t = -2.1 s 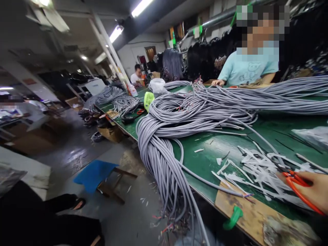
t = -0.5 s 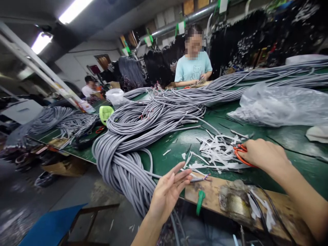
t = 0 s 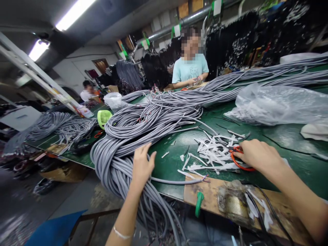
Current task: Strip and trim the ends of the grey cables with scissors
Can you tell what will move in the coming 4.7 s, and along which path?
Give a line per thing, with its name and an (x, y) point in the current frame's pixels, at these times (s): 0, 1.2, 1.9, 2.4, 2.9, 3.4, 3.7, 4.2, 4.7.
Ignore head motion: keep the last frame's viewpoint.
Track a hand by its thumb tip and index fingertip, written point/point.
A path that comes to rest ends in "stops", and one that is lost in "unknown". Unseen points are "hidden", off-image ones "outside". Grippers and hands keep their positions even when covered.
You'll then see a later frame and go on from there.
grey cable: hidden hidden (207, 160) (200, 160) (196, 160) (194, 162) stops
right hand: (236, 148)/(242, 153) (217, 158)/(215, 160) (215, 163)/(206, 152) (211, 151)/(212, 154) (208, 153)/(207, 147) (206, 157)/(210, 167) (205, 156)/(212, 171) (209, 159)/(207, 163) (209, 160)/(207, 164)

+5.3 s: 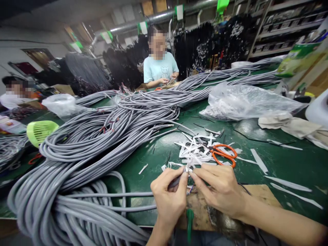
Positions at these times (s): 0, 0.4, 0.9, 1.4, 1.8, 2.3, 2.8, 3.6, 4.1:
grey cable: (178, 179) (176, 171) (184, 170) (177, 168) (180, 173) (183, 171) (182, 172) (184, 173) (183, 170)
left hand: (186, 174)/(189, 170) (185, 166)/(187, 167) (188, 169)/(188, 166) (181, 167)/(182, 165) (186, 169)/(186, 168) (189, 169)/(191, 168) (188, 170)/(190, 170) (189, 172)/(189, 193) (192, 177)/(186, 172)
right hand: (195, 173)/(194, 181) (200, 207)/(197, 214) (193, 164)/(191, 168) (203, 150)/(199, 154) (196, 167)/(194, 169) (202, 179)/(199, 182) (188, 162)/(194, 172) (186, 164)/(185, 169) (188, 164)/(185, 164)

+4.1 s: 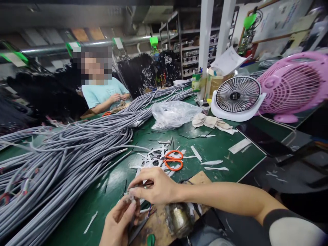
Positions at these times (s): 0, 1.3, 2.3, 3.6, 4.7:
grey cable: (129, 199) (124, 217) (137, 208) (127, 205) (145, 205)
left hand: (140, 201)/(139, 197) (118, 204)/(122, 197) (139, 209)/(148, 205) (132, 203)/(136, 196) (146, 204)/(152, 199)
right hand: (132, 190)/(130, 191) (132, 206)/(130, 213) (130, 195)/(145, 201) (139, 190)/(145, 194) (148, 189)/(152, 194)

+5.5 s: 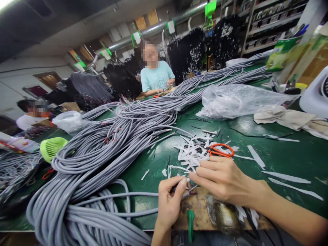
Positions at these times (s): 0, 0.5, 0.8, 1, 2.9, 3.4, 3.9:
orange-handled scissors: (218, 150) (218, 150) (218, 150) (218, 150) (218, 150) (214, 153) (201, 153)
grey cable: (184, 182) (182, 182) (184, 180) (186, 179) (172, 173) (174, 176) (174, 177)
left hand: (186, 179)/(191, 190) (181, 180)/(188, 188) (188, 180)/(194, 183) (188, 184)/(193, 175) (177, 174)/(173, 167) (177, 176)/(176, 168) (175, 176)/(176, 169)
right hand: (196, 179)/(194, 179) (194, 176)/(190, 177) (194, 178)/(189, 180) (193, 166)/(193, 172) (194, 198)/(196, 199) (215, 152)/(215, 146) (196, 155)/(196, 152)

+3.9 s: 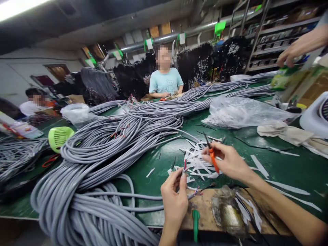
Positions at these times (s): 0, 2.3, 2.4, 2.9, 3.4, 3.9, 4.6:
orange-handled scissors: (212, 154) (207, 170) (213, 162) (199, 172) (201, 176) (192, 160) (202, 162)
grey cable: (182, 175) (175, 181) (180, 172) (180, 175) (182, 176) (181, 170) (180, 170)
right hand: (206, 156)/(205, 154) (197, 179)/(192, 168) (204, 171)/(202, 162) (203, 175)/(197, 168) (204, 171)/(209, 178) (185, 167)/(192, 166) (193, 170)/(196, 168)

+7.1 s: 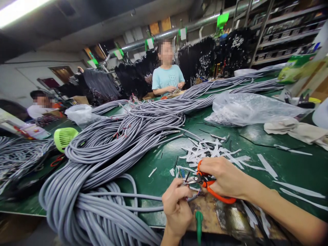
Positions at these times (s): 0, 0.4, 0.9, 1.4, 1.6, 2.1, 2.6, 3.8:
orange-handled scissors: (204, 180) (206, 177) (217, 152) (246, 155) stops
grey cable: (183, 186) (184, 185) (192, 186) outside (141, 207) outside outside hidden
grey cable: (154, 209) (154, 209) (154, 209) (154, 209) (181, 209) (182, 245) outside hidden
left hand: (183, 190)/(191, 202) (179, 186)/(180, 185) (197, 184)/(199, 180) outside/(210, 240) (173, 215)/(176, 205) outside (153, 209)/(158, 208) (51, 158)/(67, 173)
right hand: (211, 180)/(209, 181) (208, 173)/(215, 181) (206, 160)/(215, 162) (225, 161)/(219, 162) (215, 190)/(213, 191) (207, 183)/(209, 188) (212, 177)/(203, 179) (214, 183)/(202, 181)

